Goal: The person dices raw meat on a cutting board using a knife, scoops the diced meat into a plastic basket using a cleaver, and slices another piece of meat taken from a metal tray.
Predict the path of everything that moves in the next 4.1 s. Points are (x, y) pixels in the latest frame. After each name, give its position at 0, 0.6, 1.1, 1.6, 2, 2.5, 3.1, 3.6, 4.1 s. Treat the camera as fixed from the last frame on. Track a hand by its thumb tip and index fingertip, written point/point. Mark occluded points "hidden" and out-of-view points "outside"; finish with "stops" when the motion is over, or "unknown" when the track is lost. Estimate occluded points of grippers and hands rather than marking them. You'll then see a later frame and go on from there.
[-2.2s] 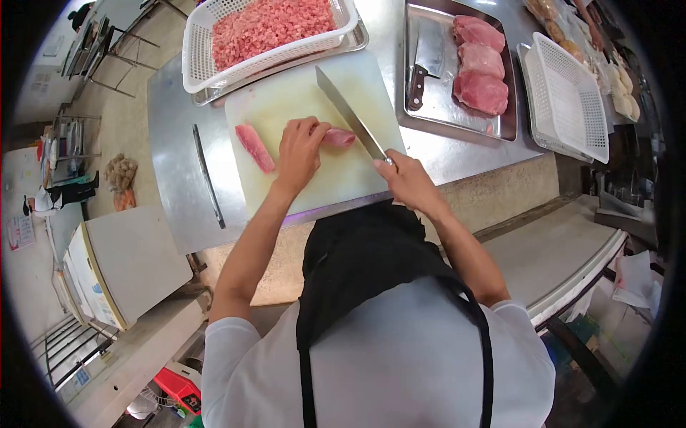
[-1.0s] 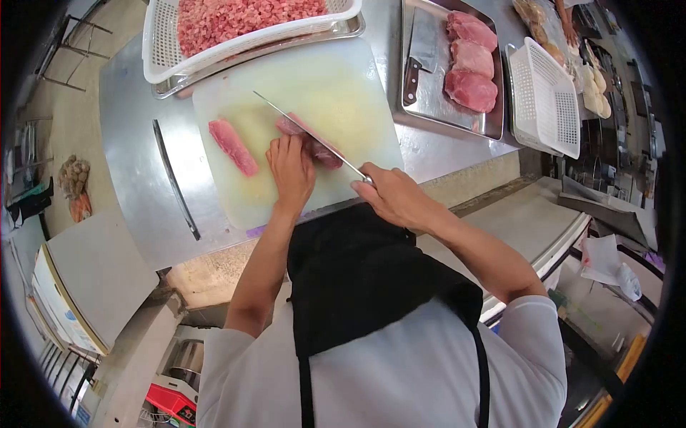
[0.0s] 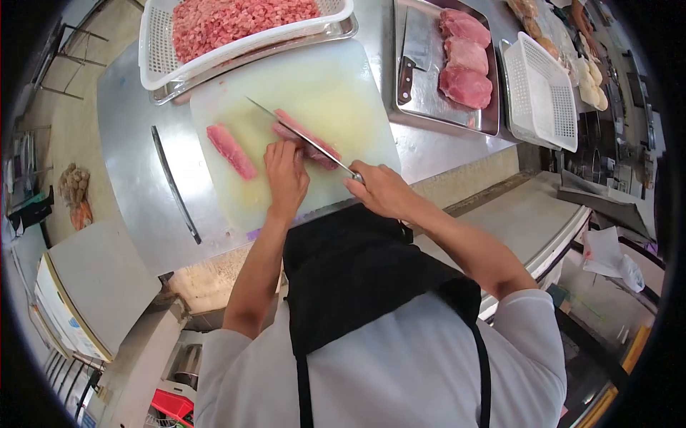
cleaver with light wooden handle: (305, 139) (296, 137) (288, 126) (306, 158) (308, 149) (306, 152) (262, 130) (254, 137) (258, 141)
raw meat strip: (232, 151) (232, 151) (232, 151) (232, 151) (246, 132) (281, 151) (271, 146) (277, 146) (279, 148)
left hand: (299, 158)/(301, 151) (298, 158)/(299, 151) (301, 152)/(302, 147) (205, 151)/(199, 148) (251, 145)/(240, 139) (278, 168)/(278, 152) (282, 165)/(281, 159) (281, 166)/(280, 152) (279, 168)/(279, 159)
right hand: (344, 184)/(353, 176) (338, 189)/(346, 180) (332, 169)/(341, 167) (352, 202)/(361, 202) (354, 191)/(356, 191) (354, 205)/(356, 197) (301, 170)/(309, 162) (297, 175)/(306, 162) (302, 180)/(312, 171)

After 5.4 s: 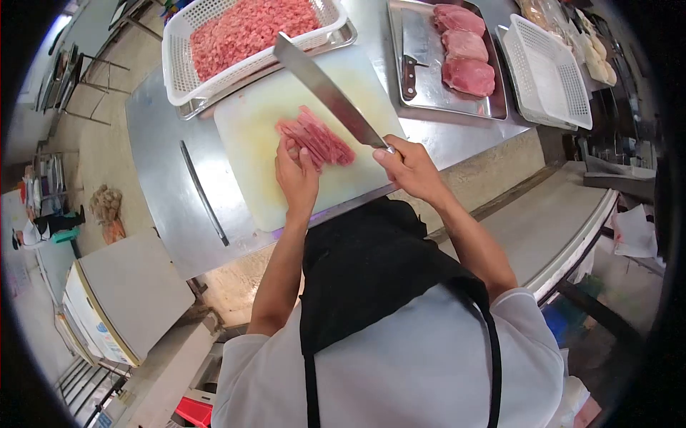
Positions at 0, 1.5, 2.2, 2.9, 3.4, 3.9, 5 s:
cleaver with light wooden handle: (330, 96) (359, 96) (339, 129) (302, 119) (288, 115) (283, 119) (293, 130)
bunch of cut raw meat: (316, 139) (299, 151) (309, 139) (309, 140) (308, 141) (310, 141) (315, 135)
left hand: (306, 150)/(286, 136) (331, 128)/(334, 120) (305, 136)/(301, 125) (307, 141)/(301, 126) (303, 135)/(300, 129) (299, 142)/(297, 132) (292, 145)/(290, 138)
right hand: (374, 152)/(382, 162) (405, 141)/(379, 156) (388, 168)/(392, 167) (347, 152)/(358, 155) (325, 142)/(338, 144) (325, 147)/(336, 145) (333, 167)/(353, 177)

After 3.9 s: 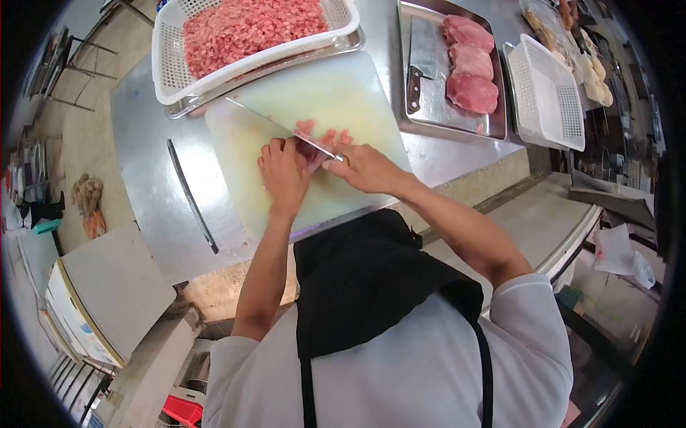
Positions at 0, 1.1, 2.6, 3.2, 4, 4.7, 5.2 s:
cleaver with light wooden handle: (283, 128) (296, 144) (273, 137) (284, 152) (274, 148) (277, 171) (269, 175)
left hand: (298, 152)/(296, 142) (290, 155)/(288, 148) (282, 161)/(282, 152) (280, 164)/(278, 157) (279, 167)/(277, 158) (271, 172)/(270, 166) (266, 178)/(266, 171)
right hand: (327, 164)/(338, 159) (337, 188)/(354, 196) (312, 175)/(328, 186) (322, 199)/(341, 204) (306, 192)/(321, 204) (309, 220)/(323, 225) (306, 223)/(326, 227)

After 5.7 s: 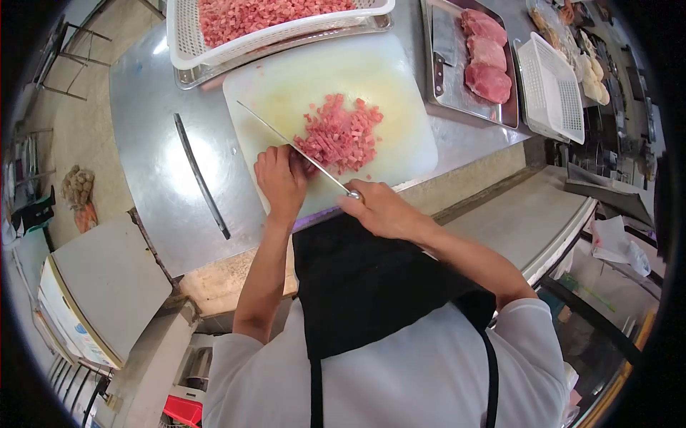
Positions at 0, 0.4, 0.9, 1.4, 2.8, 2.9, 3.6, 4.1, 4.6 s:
cleaver with light wooden handle: (294, 148) (292, 150) (287, 153) (274, 155) (386, 131) (408, 128) (375, 141) (372, 85) (375, 110)
bunch of cut raw meat: (339, 134) (338, 136) (336, 137) (335, 136) (344, 131) (344, 131) (353, 118) outside hidden
left hand: (291, 156)/(290, 150) (289, 166)/(289, 157) (283, 173)/(284, 165) (284, 178)/(284, 171) (371, 173)/(357, 125) (373, 165)/(358, 123) (384, 136)/(352, 103) outside (343, 136)/(338, 102)
right hand: (339, 200)/(349, 199) (341, 206)/(352, 206) (334, 200)/(352, 206) (317, 197)/(337, 202) (404, 201)/(403, 184) (429, 190)/(422, 183) (391, 202)/(386, 205) (394, 185)/(384, 166) (405, 182)/(405, 156)

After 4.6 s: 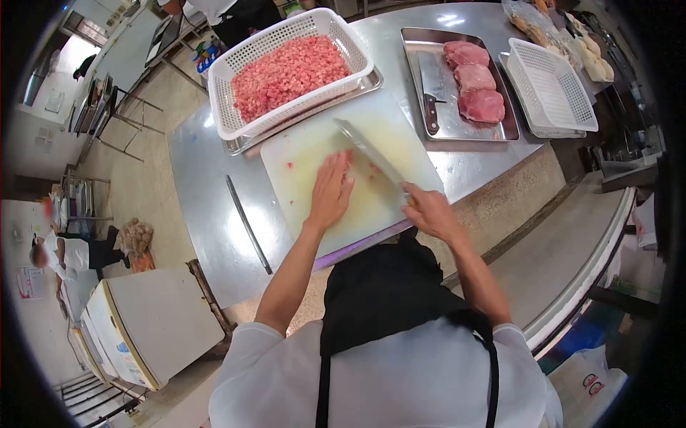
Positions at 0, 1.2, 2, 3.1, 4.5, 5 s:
cleaver with light wooden handle: (371, 155) (413, 165) (354, 175) (390, 176) (537, 145) (531, 140)
left hand: (350, 180)/(342, 154) (364, 218)/(333, 179) (340, 157)/(321, 141) (279, 118)/(275, 115) (466, 64)/(457, 57) (464, 39)/(450, 47)
right hand: (407, 210)/(403, 188) (439, 209)/(432, 212) (378, 220)/(379, 230) (408, 233)/(405, 227) (547, 181)/(542, 185) (550, 178)/(543, 181)

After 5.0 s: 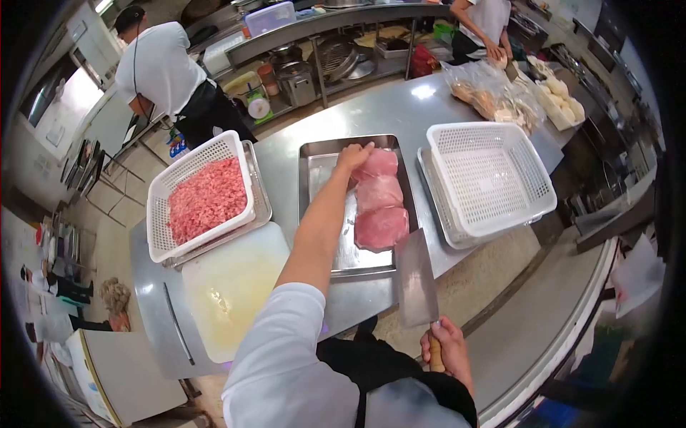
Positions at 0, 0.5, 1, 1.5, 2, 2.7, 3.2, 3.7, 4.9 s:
cleaver with light wooden handle: (415, 278) (425, 280) (430, 286) (437, 291) (430, 279) (413, 270) (409, 266) (402, 205) (379, 180)
large three-lobed slab of raw meat: (378, 195) (377, 197) (384, 195) (373, 211) (383, 209) (377, 206) (377, 201) (364, 203) (363, 206)
left hand: (372, 143)/(362, 153) (353, 146)/(359, 149) (376, 163)/(376, 154) (372, 193)/(359, 175) (389, 215)/(376, 199) (374, 238)/(351, 207) (374, 240)/(352, 221) (336, 233)/(326, 210) (334, 234)/(327, 207)
right hand: (433, 323)/(426, 324) (447, 320)/(439, 321) (447, 327)/(441, 328) (454, 334)/(450, 337) (439, 322)/(434, 318) (428, 311)/(424, 311) (426, 304)/(422, 305) (411, 268)/(414, 251) (387, 232)/(389, 224)

